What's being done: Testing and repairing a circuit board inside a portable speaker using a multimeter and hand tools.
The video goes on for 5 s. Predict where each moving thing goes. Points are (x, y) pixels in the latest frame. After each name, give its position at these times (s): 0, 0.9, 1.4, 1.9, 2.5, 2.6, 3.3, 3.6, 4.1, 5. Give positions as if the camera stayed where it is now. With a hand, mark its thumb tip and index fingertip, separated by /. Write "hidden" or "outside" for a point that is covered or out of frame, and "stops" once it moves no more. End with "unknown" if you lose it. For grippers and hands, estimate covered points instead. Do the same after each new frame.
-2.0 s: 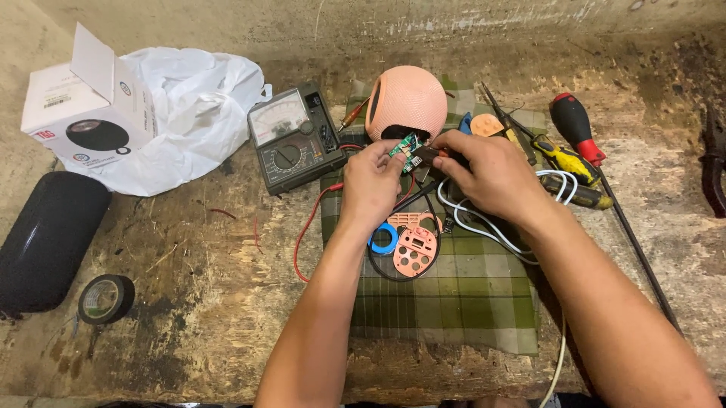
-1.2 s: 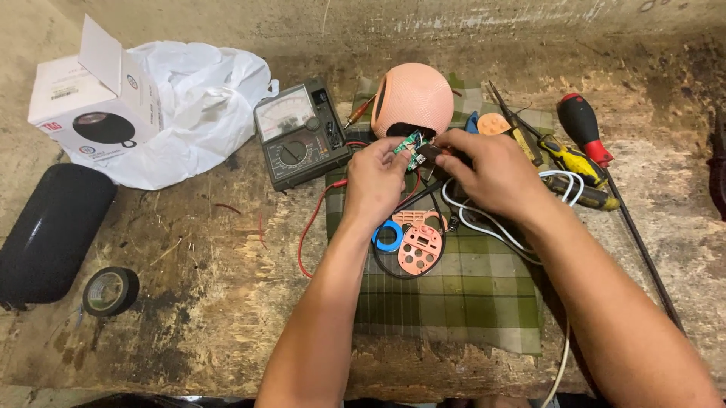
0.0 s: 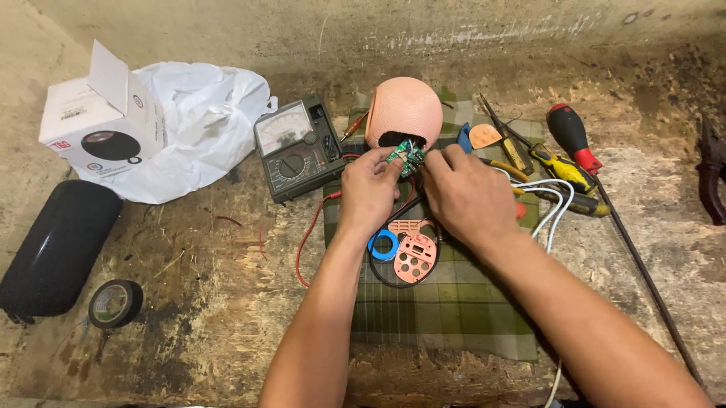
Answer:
black and orange utility knife: (518, 210) (519, 179) (516, 176) (518, 175) (522, 170) (523, 169) (528, 165) (527, 177) (514, 165) (514, 165)
right hand: (427, 173)/(438, 173) (423, 156)/(409, 151) (421, 157)/(413, 155) (424, 159)/(412, 160) (426, 154)/(427, 157) (424, 155)/(427, 157) (429, 161)/(433, 154) (434, 154)/(436, 145) (536, 137)/(534, 130) (553, 284)/(570, 299)

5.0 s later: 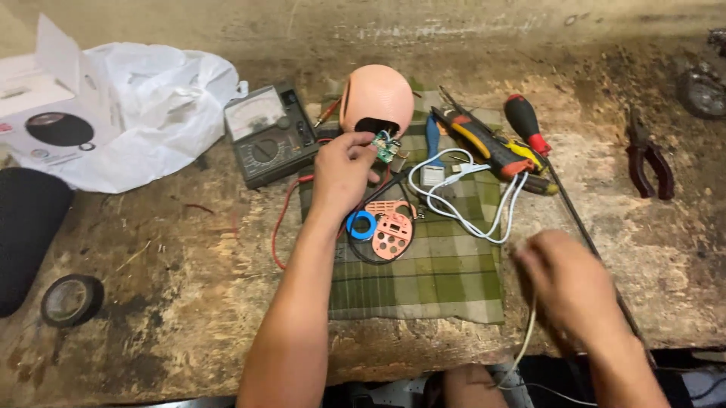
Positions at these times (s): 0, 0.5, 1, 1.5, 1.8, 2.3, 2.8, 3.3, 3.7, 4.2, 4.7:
beige USB cable: (531, 317) (480, 267) (471, 262) (470, 260) (468, 259) (465, 256) stops
right hand: (519, 251)/(533, 264) (425, 154)/(426, 142) (414, 169)/(415, 162) stops

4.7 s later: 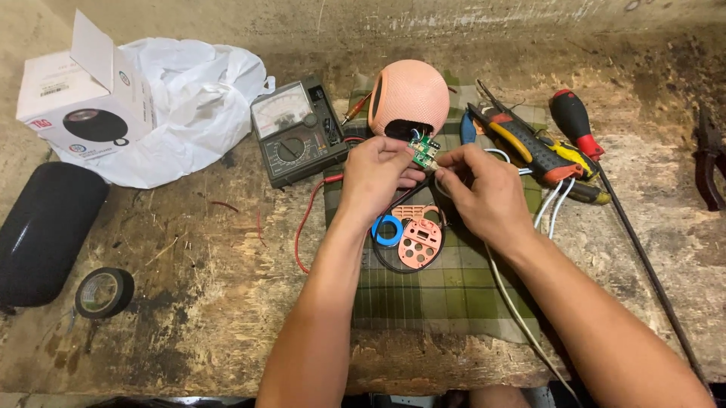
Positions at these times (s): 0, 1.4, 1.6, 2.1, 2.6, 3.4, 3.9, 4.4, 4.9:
beige USB cable: (499, 289) (504, 286) (508, 285) (507, 284) (513, 283) (520, 275) (520, 275) (512, 274) (501, 280)

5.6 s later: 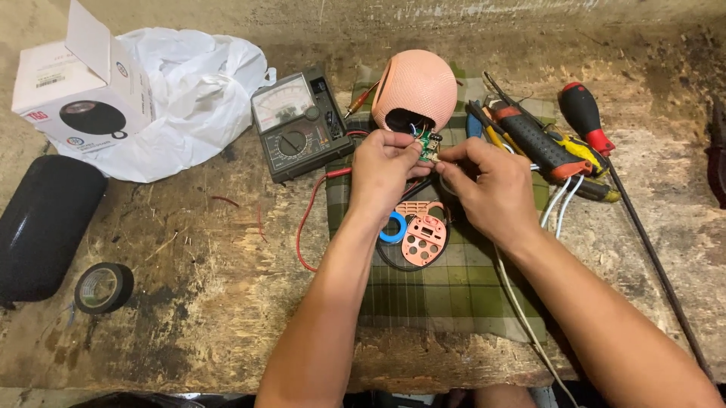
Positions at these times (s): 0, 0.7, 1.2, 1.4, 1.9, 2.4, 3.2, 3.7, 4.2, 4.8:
green circuit board: (428, 147) (427, 143) (426, 143) (425, 143) (427, 143) (426, 140) (427, 137) (430, 138) (405, 128) (413, 133)
beige USB cable: (505, 278) (510, 281) (512, 279) (512, 278) (508, 278) (506, 274) (504, 275) (512, 279) (528, 266) (521, 277)
left hand: (415, 144)/(409, 140) (416, 141)/(408, 138) (421, 136)/(408, 141) (426, 140)/(425, 155) (425, 149)/(431, 160) (424, 145)/(431, 157) (425, 144)/(431, 157) (425, 143)/(430, 162) (402, 134)/(413, 148) (398, 121)/(407, 148)
right hand: (440, 163)/(439, 153) (444, 159)/(442, 147) (459, 153)/(451, 171) (457, 156)/(451, 174) (454, 163)/(449, 178) (452, 159)/(445, 170) (452, 159)/(447, 173) (461, 161)/(458, 184) (493, 136)/(487, 154) (472, 175)/(454, 186)

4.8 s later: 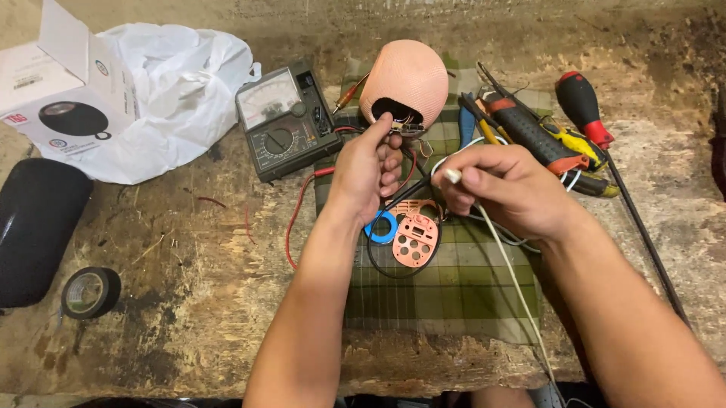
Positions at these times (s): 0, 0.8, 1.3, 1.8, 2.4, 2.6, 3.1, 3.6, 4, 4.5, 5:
green circuit board: (404, 127) (402, 129) (403, 134) (405, 131) (414, 137) stops
beige USB cable: (514, 278) (516, 273) (514, 262) (510, 257) (490, 268) (491, 268) (508, 258) (511, 260) (511, 258) (514, 260) (496, 262)
left hand: (387, 115)/(398, 143) (384, 121)/(393, 145) (386, 128)/(393, 149) (387, 125)/(394, 146) (400, 127)/(407, 149) (402, 127)/(409, 149) (401, 126)/(412, 147) (404, 124)/(413, 146) (406, 126)/(417, 144) (407, 127)/(420, 144) (404, 121)/(412, 151)
right hand: (463, 172)/(444, 183) (478, 166)/(457, 178) (456, 163)/(446, 164) (448, 151)/(444, 149) (431, 146)/(431, 151) (435, 144)/(432, 155) (445, 146)/(437, 179) (440, 149)/(437, 184) (440, 153)/(438, 185) (439, 155)/(442, 187) (441, 150)/(446, 150)

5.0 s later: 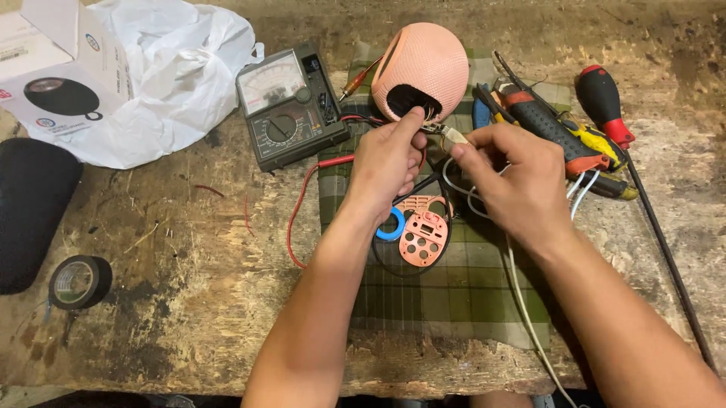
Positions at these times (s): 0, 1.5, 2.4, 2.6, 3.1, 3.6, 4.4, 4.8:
beige USB cable: (512, 266) (523, 273) (522, 278) (524, 280) (507, 278) stops
right hand: (458, 145)/(463, 145) (451, 143)/(454, 144) (452, 139)/(454, 144) (451, 139)/(451, 143) (444, 151)/(445, 144) (460, 142)/(452, 145) (455, 141)/(450, 144) (451, 143)/(448, 145)

